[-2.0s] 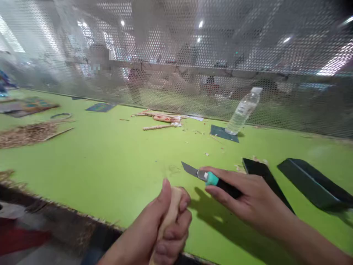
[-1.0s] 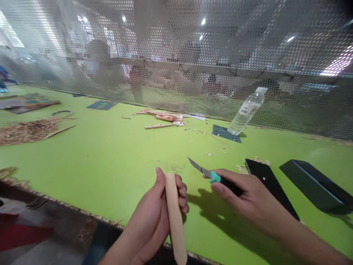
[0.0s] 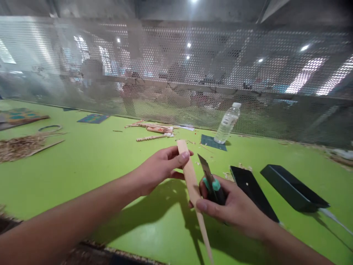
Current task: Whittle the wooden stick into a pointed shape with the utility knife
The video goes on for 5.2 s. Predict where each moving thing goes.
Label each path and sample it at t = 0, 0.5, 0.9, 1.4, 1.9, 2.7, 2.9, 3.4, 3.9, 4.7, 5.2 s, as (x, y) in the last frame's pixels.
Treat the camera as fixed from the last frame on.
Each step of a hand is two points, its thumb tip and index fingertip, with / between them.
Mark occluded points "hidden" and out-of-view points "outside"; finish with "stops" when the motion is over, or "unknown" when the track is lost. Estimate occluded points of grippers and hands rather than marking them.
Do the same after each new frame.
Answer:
carved wooden stick: (195, 197) (192, 191) (191, 189) (184, 191) (164, 194) (167, 195) (165, 197) (165, 199) stops
black and teal utility knife: (214, 187) (215, 183) (213, 182) (208, 182) (209, 169) (202, 173) (198, 180) (196, 183) (201, 174) (203, 172) (195, 186)
left hand: (193, 152)/(194, 155) (190, 154)/(188, 158) (198, 170)/(194, 169) (195, 173)/(191, 178) (185, 163)/(182, 182) (194, 186)/(188, 182) (199, 183)/(189, 185) (202, 178)/(189, 189) (193, 175)/(182, 188) (192, 175)/(182, 189) (198, 181)/(187, 193)
right hand: (193, 199)/(204, 199) (197, 191)/(205, 194) (194, 195)/(203, 191) (191, 191)/(199, 192) (203, 171)/(202, 176) (197, 179)/(195, 173) (193, 187)/(192, 183) (194, 191)/(190, 176) (199, 179)/(194, 168) (200, 177)/(196, 166) (193, 194)/(186, 180)

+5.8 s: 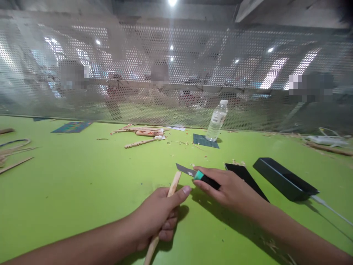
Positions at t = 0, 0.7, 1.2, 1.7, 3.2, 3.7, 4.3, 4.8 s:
black and teal utility knife: (199, 176) (201, 172) (196, 181) (195, 189) (192, 189) (197, 186) (205, 167) (194, 195)
left hand: (191, 186)/(179, 200) (189, 186)/(177, 201) (191, 189)/(183, 203) (199, 200)/(187, 200) (192, 182)/(182, 198) (196, 190)/(185, 199) (189, 185)/(178, 204) (202, 197)/(188, 207)
right hand: (196, 182)/(190, 170) (198, 174)/(195, 166) (194, 186)/(189, 173) (192, 199)/(185, 186) (189, 195)/(186, 179) (194, 195)/(186, 183) (200, 174)/(198, 164) (193, 208)/(185, 194)

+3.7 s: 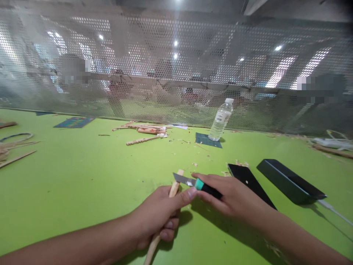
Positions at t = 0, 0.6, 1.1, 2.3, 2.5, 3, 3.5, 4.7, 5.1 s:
carved wooden stick: (164, 216) (165, 217) (166, 216) (180, 213) (179, 214) (170, 203) stops
black and teal utility knife: (200, 185) (209, 167) (196, 194) (214, 167) (213, 167) (200, 174) (194, 192) (195, 192) (194, 186)
left hand: (200, 190)/(188, 198) (192, 184)/(180, 203) (206, 197)/(191, 206) (221, 222)/(192, 212) (218, 219)/(191, 213) (200, 194)/(189, 197) (202, 191)/(193, 199) (204, 195)/(191, 205) (199, 186)/(183, 201)
right hand: (197, 195)/(189, 181) (203, 173)/(201, 163) (195, 208)/(187, 193) (201, 168)/(197, 171) (199, 169)/(194, 172) (199, 179)/(198, 178) (193, 201)/(193, 198) (195, 203)/(194, 198) (194, 195)/(192, 187)

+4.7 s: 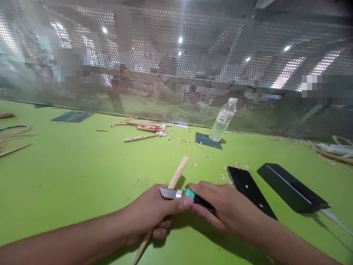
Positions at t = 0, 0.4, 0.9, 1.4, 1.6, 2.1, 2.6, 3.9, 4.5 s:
carved wooden stick: (163, 206) (162, 206) (159, 206) (161, 205) (162, 204) (159, 206) (162, 203) (161, 205) (154, 191)
black and teal utility knife: (190, 195) (190, 189) (207, 166) (195, 187) (193, 189) (190, 189) (201, 173) (192, 184) (219, 156)
left hand: (199, 200)/(185, 208) (195, 189)/(178, 203) (185, 186)/(172, 200) (193, 191)/(182, 200) (196, 193)/(182, 201) (188, 184)/(179, 202) (190, 186)/(175, 200) (187, 182)/(177, 202) (188, 180)/(163, 198)
right hand: (190, 206)/(189, 201) (190, 198)/(188, 189) (204, 169)/(202, 164) (194, 195)/(191, 191) (191, 199)/(188, 194) (187, 199)/(186, 189) (198, 178)/(198, 178) (191, 194)/(190, 185) (218, 161)/(217, 158)

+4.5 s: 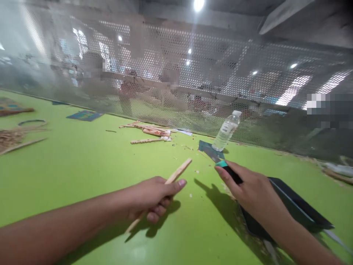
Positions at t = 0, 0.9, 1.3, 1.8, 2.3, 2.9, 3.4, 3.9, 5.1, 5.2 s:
carved wooden stick: (160, 191) (168, 203) (166, 204) (165, 205) (162, 209) (165, 208) (164, 206) (169, 206) (177, 170) (181, 166)
black and teal utility knife: (222, 164) (206, 182) (199, 194) (198, 184) (206, 179) (196, 193) (211, 172) (213, 174) (227, 174) (233, 169)
left hand: (192, 184)/(168, 200) (185, 187)/(185, 195) (195, 193)/(189, 202) (189, 186)/(178, 203) (192, 190)/(179, 200) (194, 192)/(183, 205) (188, 189)/(174, 207) (177, 183)/(178, 204) (159, 152)/(170, 163) (156, 149)/(169, 159)
right hand: (221, 169)/(220, 167) (204, 188)/(200, 180) (197, 203)/(194, 199) (202, 185)/(199, 182) (204, 184)/(200, 178) (194, 201)/(191, 191) (209, 176)/(208, 177) (209, 179)/(211, 185) (210, 181)/(215, 183) (216, 174)/(220, 173)

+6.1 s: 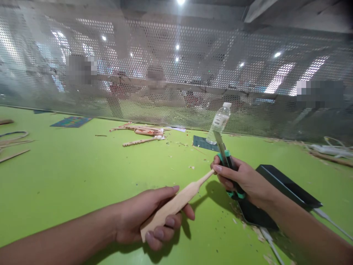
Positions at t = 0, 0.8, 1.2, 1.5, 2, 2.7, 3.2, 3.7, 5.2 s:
carved wooden stick: (179, 202) (176, 194) (171, 193) (169, 193) (169, 193) (170, 193) (169, 193) (170, 193) (171, 196)
black and teal utility knife: (227, 161) (199, 180) (191, 202) (189, 199) (194, 185) (190, 195) (200, 180) (190, 204) (192, 196)
left hand: (182, 192)/(190, 216) (187, 204)/(181, 197) (200, 210)/(183, 204) (195, 201)/(180, 210) (194, 200)/(184, 201) (193, 198)/(181, 211) (189, 194)/(180, 200) (198, 213)/(180, 202) (193, 199)/(185, 208)
right hand: (211, 166)/(214, 166) (198, 187)/(193, 180) (191, 214)/(185, 202) (189, 211)/(184, 196) (194, 194)/(190, 183) (190, 208)/(185, 192) (199, 188)/(195, 175) (189, 216)/(190, 211) (190, 207)/(189, 198)

